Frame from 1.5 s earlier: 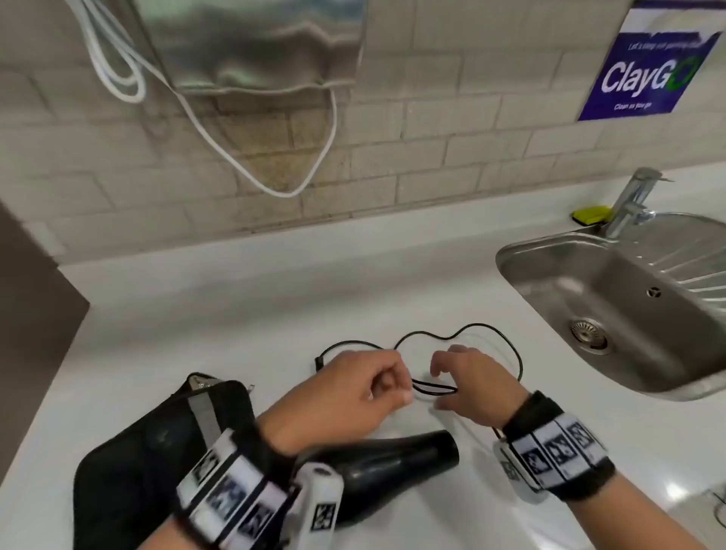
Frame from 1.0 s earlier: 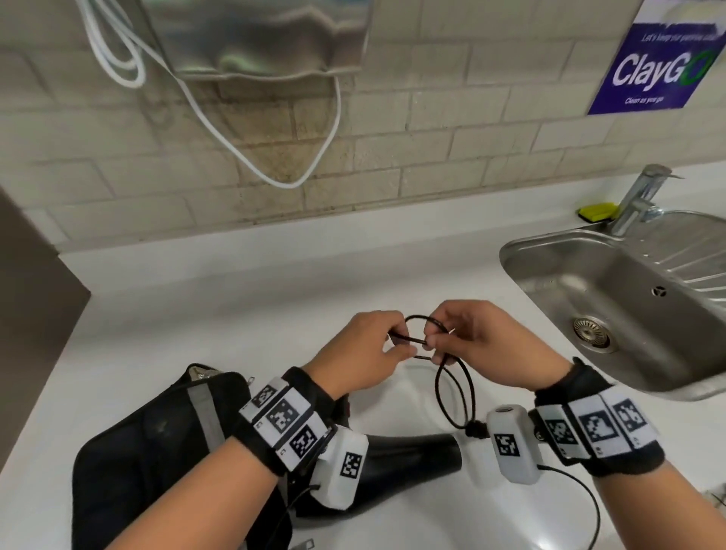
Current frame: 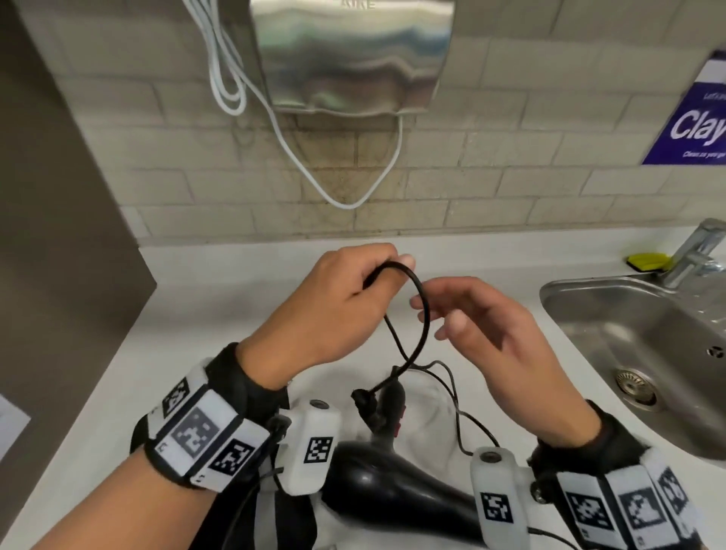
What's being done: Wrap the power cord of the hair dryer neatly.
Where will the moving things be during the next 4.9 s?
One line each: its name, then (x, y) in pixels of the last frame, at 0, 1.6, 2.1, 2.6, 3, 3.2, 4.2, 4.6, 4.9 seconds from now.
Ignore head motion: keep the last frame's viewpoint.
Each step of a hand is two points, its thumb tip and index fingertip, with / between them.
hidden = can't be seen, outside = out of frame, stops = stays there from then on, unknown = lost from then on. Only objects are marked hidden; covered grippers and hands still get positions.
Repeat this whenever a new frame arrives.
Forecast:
black hair dryer: (386, 479) (386, 479) (368, 472) (372, 475) (366, 464) (350, 465) (351, 461) (347, 455) (343, 451)
black power cord with plug: (417, 335) (489, 263) (426, 260) (396, 205) (440, 273) (432, 254) (375, 380) (379, 370) (368, 390)
left hand: (410, 262)/(379, 299) (338, 299)/(307, 321) (392, 238)/(361, 272) (345, 278)/(319, 313) (311, 278)/(302, 329) (313, 265)/(310, 314) (305, 280)/(322, 315) (282, 274)/(306, 298) (284, 275)/(315, 292)

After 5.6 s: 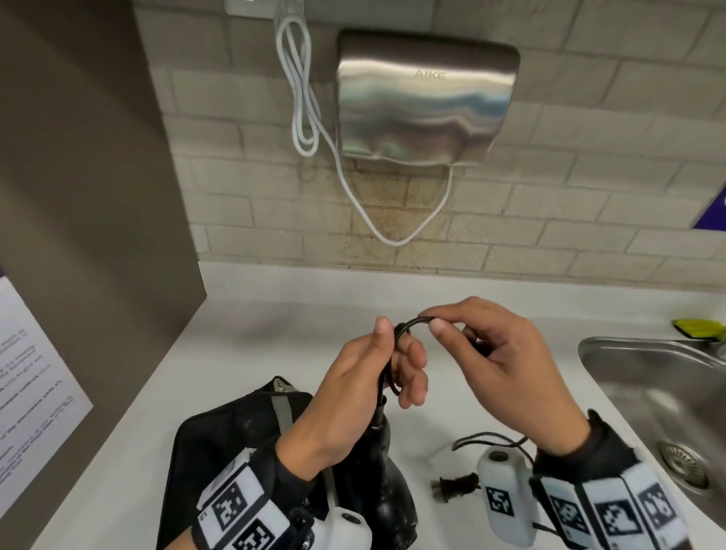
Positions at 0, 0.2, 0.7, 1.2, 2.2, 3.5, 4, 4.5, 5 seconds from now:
black hair dryer: (377, 488) (378, 488) (381, 487) (372, 468) (374, 497) (382, 486) (392, 494) (383, 490) (387, 497)
black power cord with plug: (408, 329) (405, 336) (404, 340) (381, 388) (413, 370) (402, 361) (392, 377) (383, 368) (385, 381)
left hand: (385, 319)/(425, 368) (389, 319)/(414, 371) (391, 340)/(407, 375) (357, 322)/(384, 316) (414, 362)/(426, 402) (384, 354)/(406, 388) (387, 361)/(397, 393) (367, 355)/(403, 355) (392, 378)/(408, 351)
right hand: (435, 327)/(419, 322) (422, 337)/(405, 334) (417, 338)/(402, 362) (411, 460)/(404, 435) (429, 370)/(394, 357) (413, 355)/(397, 357) (396, 376)/(380, 380) (437, 428)/(428, 418) (435, 460)/(423, 465)

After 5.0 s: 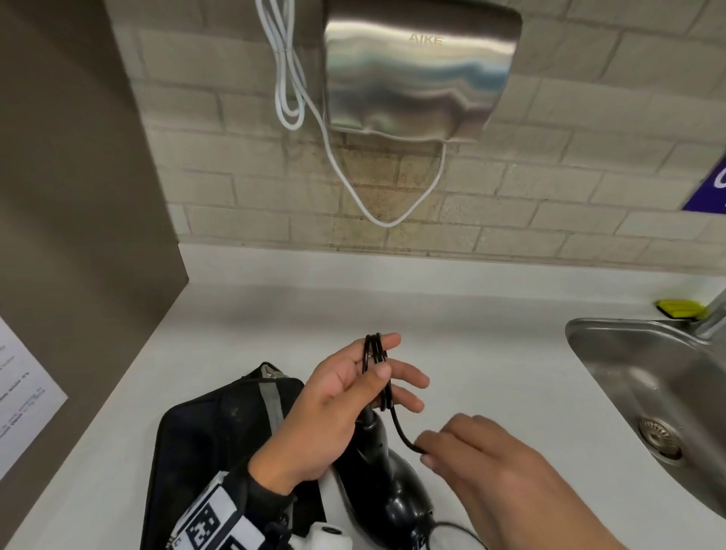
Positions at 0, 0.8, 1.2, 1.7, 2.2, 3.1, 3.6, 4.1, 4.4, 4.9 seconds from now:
black hair dryer: (380, 485) (374, 496) (372, 491) (370, 477) (370, 479) (371, 478) (379, 466) (384, 468) (379, 472) (378, 482)
black power cord with plug: (378, 369) (399, 386) (398, 379) (406, 366) (404, 379) (410, 377) (418, 378) (416, 383) (407, 375) (406, 374)
left hand: (385, 366)/(401, 337) (393, 394)/(416, 412) (393, 379)/(402, 396) (385, 370)/(391, 394) (384, 365)/(376, 396) (393, 374)/(390, 406) (395, 374)/(402, 390) (398, 374)/(415, 379) (387, 362)/(397, 378) (390, 361)/(397, 378)
right hand: (430, 449)/(417, 453) (408, 423)/(383, 357) (409, 373)/(392, 388) (427, 361)/(402, 369) (434, 368)/(434, 350) (407, 376)/(402, 385) (405, 396)/(423, 397) (405, 394)/(415, 400) (394, 394)/(419, 375) (381, 421)/(381, 419)

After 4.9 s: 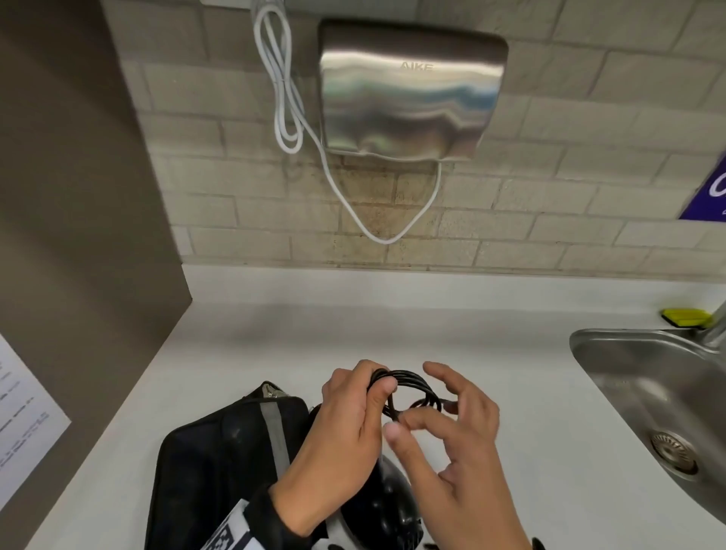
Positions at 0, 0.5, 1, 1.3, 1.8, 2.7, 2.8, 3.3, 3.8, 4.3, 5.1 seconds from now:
black hair dryer: (380, 505) (374, 480) (369, 466) (372, 468) (372, 475) (364, 471) (364, 471) (366, 471) (368, 470) (366, 477) (362, 459)
black power cord with plug: (406, 392) (398, 375) (381, 364) (393, 365) (397, 374) (382, 372) (382, 371) (386, 371) (383, 366) (384, 372) (377, 359)
left hand: (390, 380)/(398, 397) (378, 364)/(386, 380) (358, 353)/(366, 374) (375, 356)/(380, 373) (399, 376)/(398, 375) (367, 362)/(379, 381) (365, 362)/(381, 375) (369, 363)/(389, 359) (368, 360)/(383, 354) (373, 359)/(387, 359) (363, 346)/(375, 348)
right hand: (382, 441)/(381, 439) outside (502, 486)/(504, 511) (386, 439)/(385, 408) (386, 353)/(376, 373) (385, 380)/(379, 372) (385, 381)/(382, 377) (379, 386)/(377, 383) (389, 380)/(386, 368) (361, 428)/(366, 418) (469, 506)/(474, 538)

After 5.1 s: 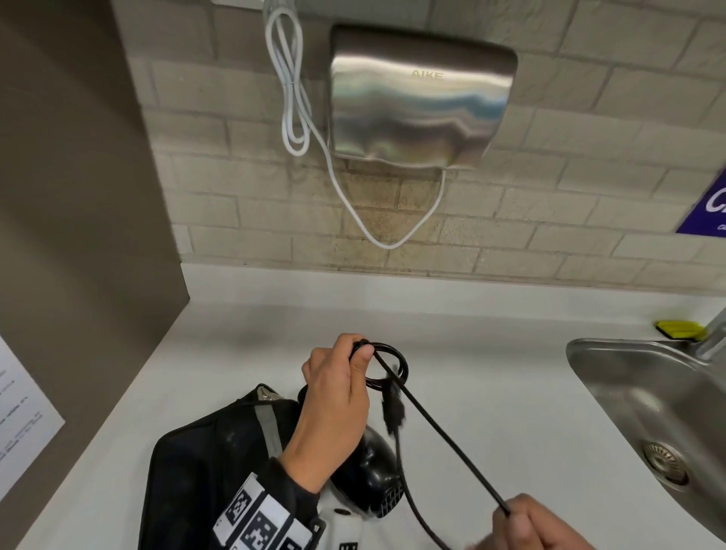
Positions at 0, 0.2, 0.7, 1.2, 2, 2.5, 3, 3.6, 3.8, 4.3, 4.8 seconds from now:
black hair dryer: (364, 467) (365, 468) (370, 475) (366, 478) (369, 478) (369, 478) (367, 477) (370, 476) (376, 483) (370, 469) (370, 469)
black power cord with plug: (381, 366) (380, 364) (389, 368) (390, 383) (393, 381) (384, 383) (389, 383) (386, 379) (390, 384) (377, 368) (375, 364)
left hand: (368, 352)/(378, 355) (364, 351)/(375, 350) (377, 358)/(387, 353) (373, 360)/(394, 367) (387, 370)/(397, 367) (374, 373)/(389, 370) (383, 366)/(396, 375) (378, 361)/(387, 363) (381, 365)/(391, 366) (368, 351)/(378, 354) (366, 353)/(377, 351)
right hand: (473, 517)/outside (503, 511)/(495, 531) (392, 401)/(381, 390) (397, 360)/(382, 377) (416, 352)/(400, 349) (387, 387)/(380, 382) (395, 381)/(381, 392) (374, 411)/(367, 407) (382, 439)/(369, 434) (418, 524)/(395, 497) (513, 473)/(514, 513)

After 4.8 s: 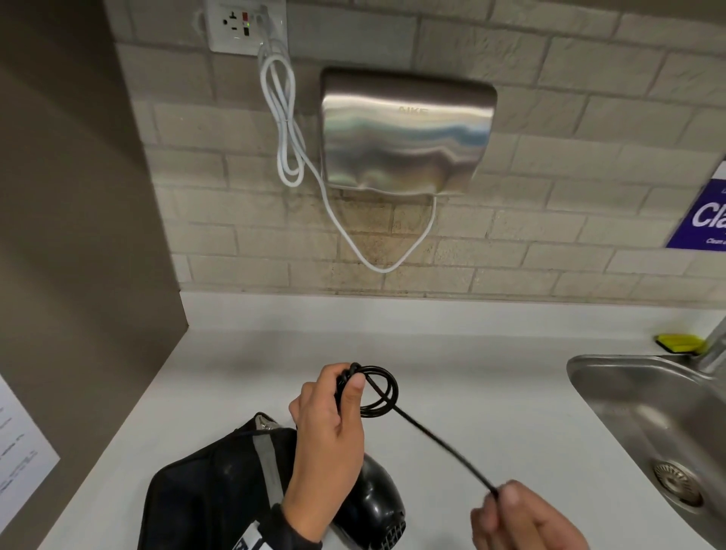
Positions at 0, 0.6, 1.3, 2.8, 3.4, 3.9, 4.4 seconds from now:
black hair dryer: (368, 501) (363, 500) (372, 523) (363, 517) (368, 529) (360, 495) (367, 495)
black power cord with plug: (370, 391) (360, 397) (392, 429) (381, 412) (382, 418) (366, 394) (366, 393)
left hand: (361, 381)/(373, 377) (349, 385)/(362, 377) (383, 424)/(399, 397) (380, 396)/(398, 406) (390, 390)/(397, 405) (367, 374)/(376, 381) (369, 378)/(377, 374)
right hand: (510, 502)/(515, 544) (369, 445)/(350, 413) (407, 387)/(392, 414) (380, 435)/(403, 417) (374, 493)/(373, 469) unknown

